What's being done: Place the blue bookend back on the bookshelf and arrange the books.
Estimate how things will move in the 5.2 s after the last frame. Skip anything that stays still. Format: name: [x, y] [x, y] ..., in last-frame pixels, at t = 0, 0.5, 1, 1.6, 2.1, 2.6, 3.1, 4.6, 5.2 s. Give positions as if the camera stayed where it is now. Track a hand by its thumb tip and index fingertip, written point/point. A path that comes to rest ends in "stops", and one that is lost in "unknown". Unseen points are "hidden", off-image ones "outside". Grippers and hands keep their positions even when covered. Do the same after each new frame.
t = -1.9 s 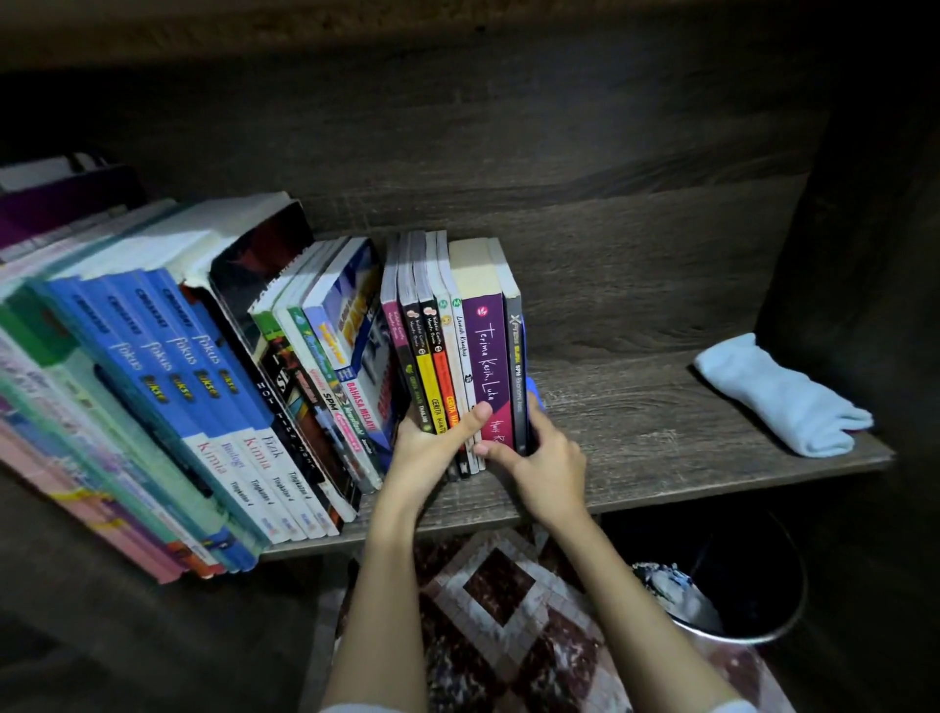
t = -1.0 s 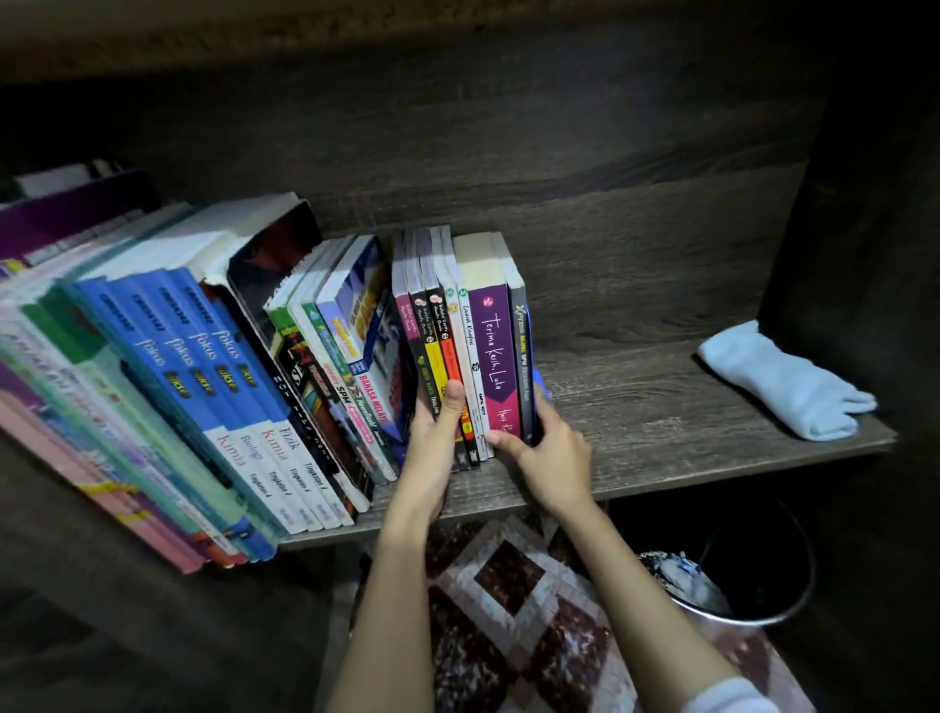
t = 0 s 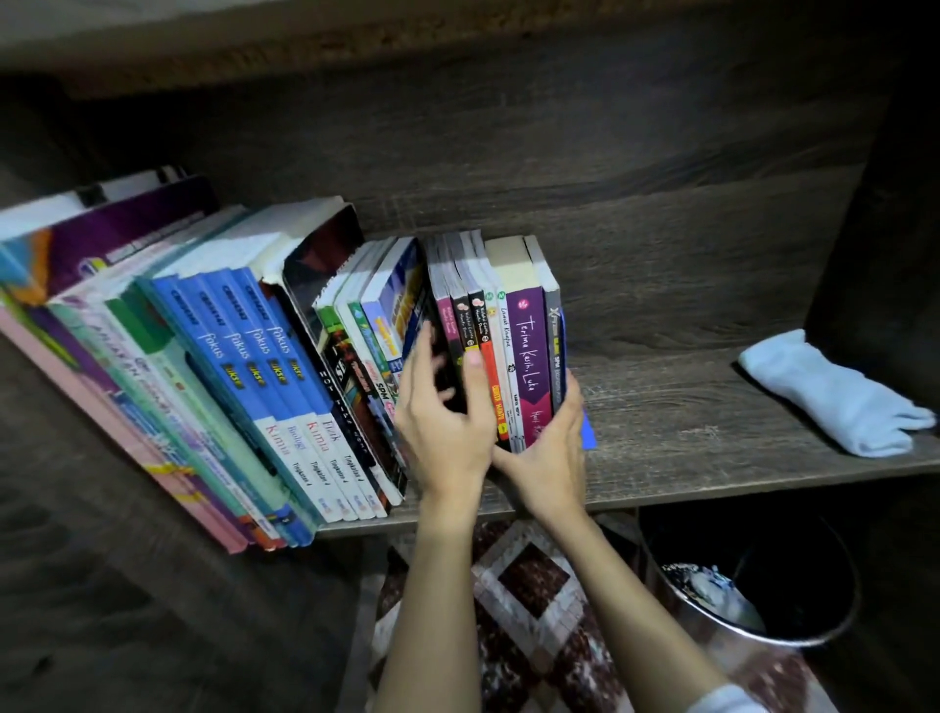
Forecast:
blue bookend: [580, 416] [583, 417] [581, 408] [570, 377] [573, 388] [562, 387] [556, 383] [557, 381] [557, 375]
lavender-spined textbook: [394, 341] [403, 330] [427, 350] [424, 353] [421, 346] [413, 350] [411, 360] [424, 364] [433, 357]
left hand: [475, 344]/[433, 319] [423, 374]/[393, 326] [449, 375]/[403, 333] [446, 414]/[458, 387] [457, 388]/[462, 365] [447, 396]/[455, 376] [437, 371]/[460, 370] [430, 376]/[470, 379] [414, 365]/[417, 351]
right hand: [469, 443]/[566, 369] [467, 441]/[569, 366] [524, 426]/[563, 360] [558, 416]/[571, 344] [559, 417]/[570, 345] [548, 415]/[553, 350] [546, 419]/[554, 350] [547, 419]/[564, 352] [550, 415]/[563, 349]

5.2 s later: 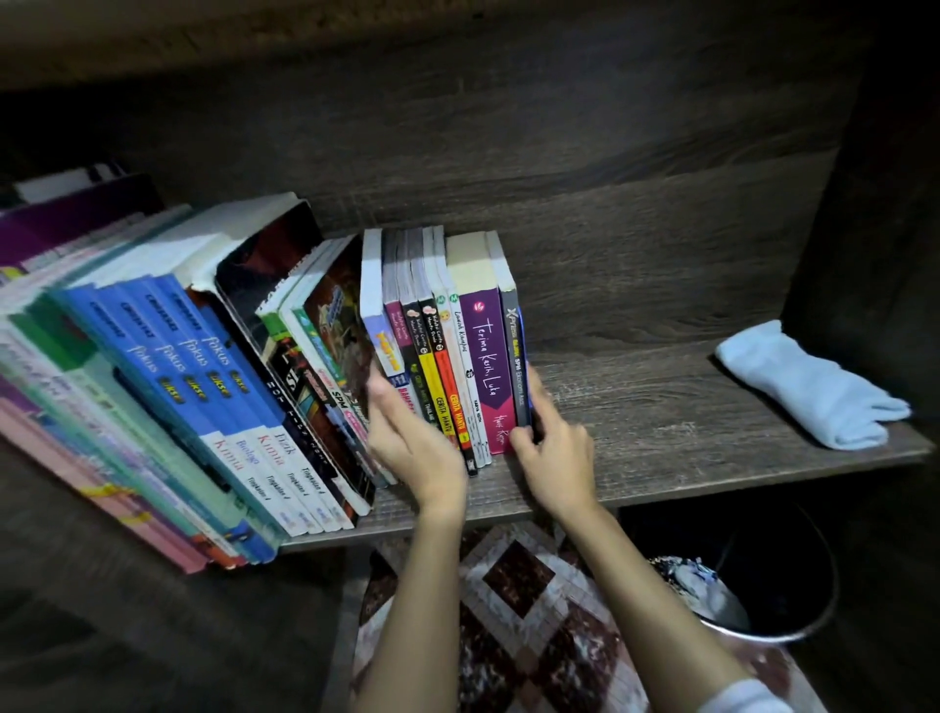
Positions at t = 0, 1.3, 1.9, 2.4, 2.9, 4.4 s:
blue bookend: [527, 375] [527, 376] [527, 372] [526, 371] [520, 377] [527, 408]
bunch of small paperback books: [457, 344] [457, 345] [456, 346] [456, 345] [438, 348] [429, 346]
lavender-spined textbook: [392, 362] [374, 357] [369, 368] [388, 360] [362, 363] [350, 362]
left hand: [370, 372]/[379, 355] [381, 382]/[366, 361] [420, 426]/[374, 381] [417, 414]/[404, 403] [401, 412]/[367, 401] [446, 447]/[414, 433]
right hand: [521, 416]/[533, 348] [521, 418]/[532, 352] [522, 424]/[529, 353] [522, 420]/[527, 352] [508, 424]/[514, 352] [473, 443]/[474, 432]

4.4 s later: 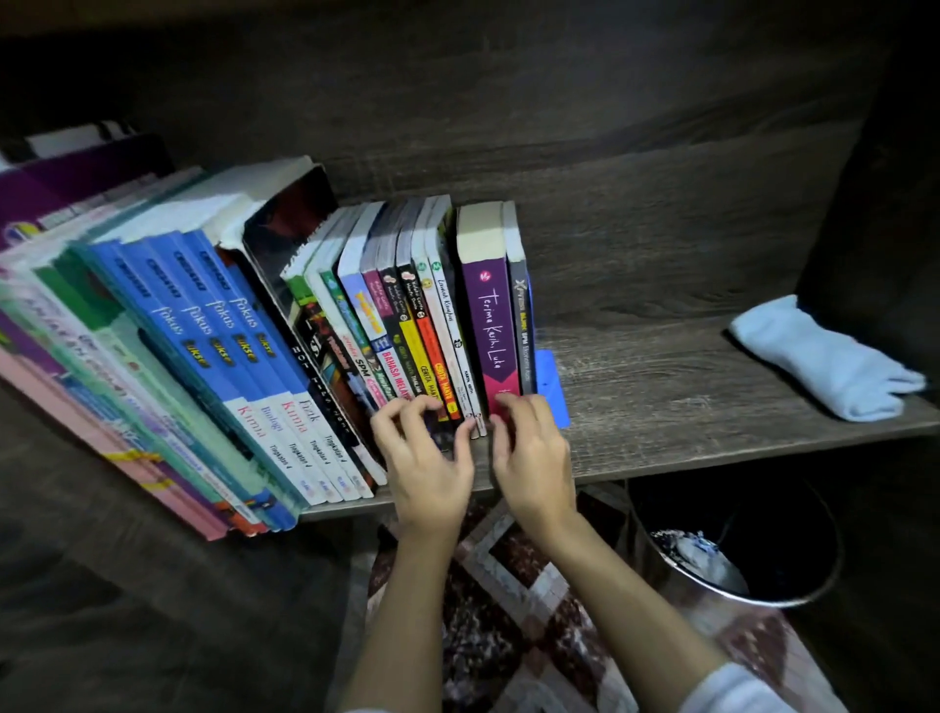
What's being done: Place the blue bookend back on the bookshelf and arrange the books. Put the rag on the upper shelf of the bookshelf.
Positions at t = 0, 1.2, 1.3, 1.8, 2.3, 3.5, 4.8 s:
blue bookend: [546, 379] [547, 361] [545, 361] [543, 360] [544, 370] [569, 363] [569, 363]
left hand: [465, 417]/[434, 404] [515, 388]/[474, 335] [525, 387]/[471, 336] [518, 388]/[463, 339] [456, 392]/[398, 353] [433, 455]/[388, 384] [751, 324]/[723, 324]
right hand: [493, 413]/[492, 404] [538, 404]/[536, 346] [539, 403]/[537, 346] [538, 409]/[538, 352] [535, 408]/[549, 337] [523, 449]/[501, 408] [883, 365]/[913, 392]

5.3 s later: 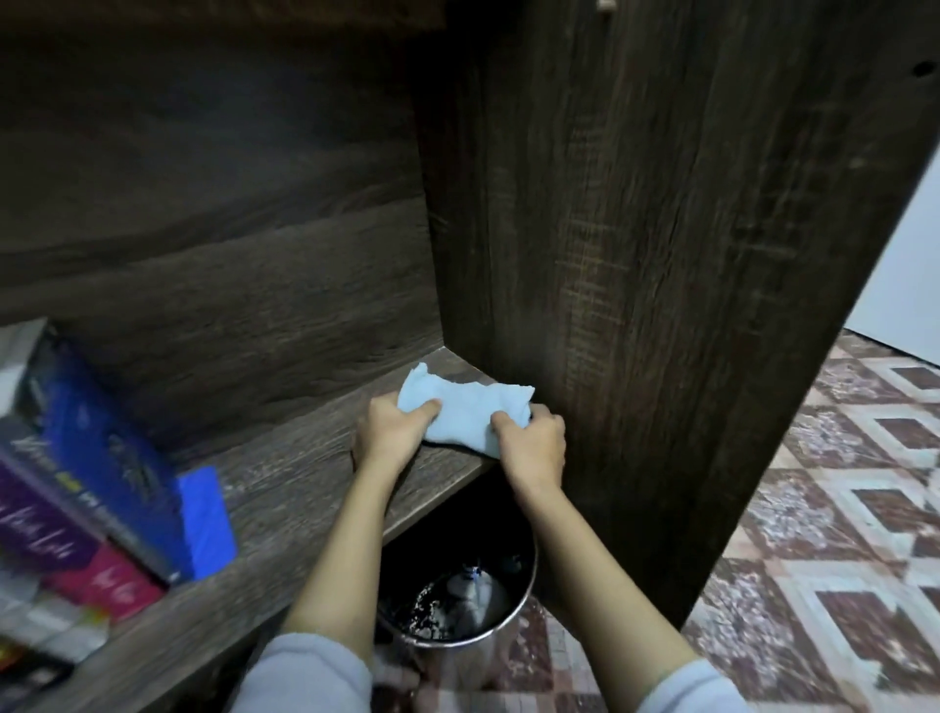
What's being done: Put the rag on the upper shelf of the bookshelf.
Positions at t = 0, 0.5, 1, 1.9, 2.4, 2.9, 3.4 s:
light blue rag: [464, 409] [451, 418] [453, 447] [473, 341] outside outside outside
left hand: [447, 395]/[434, 400] [403, 415]/[391, 397] [403, 438]/[393, 413] [434, 344]/[414, 306] unknown
right hand: [498, 411]/[516, 406] [511, 419]/[514, 399] [519, 431]/[529, 409] [548, 329]/[537, 294] outside outside outside

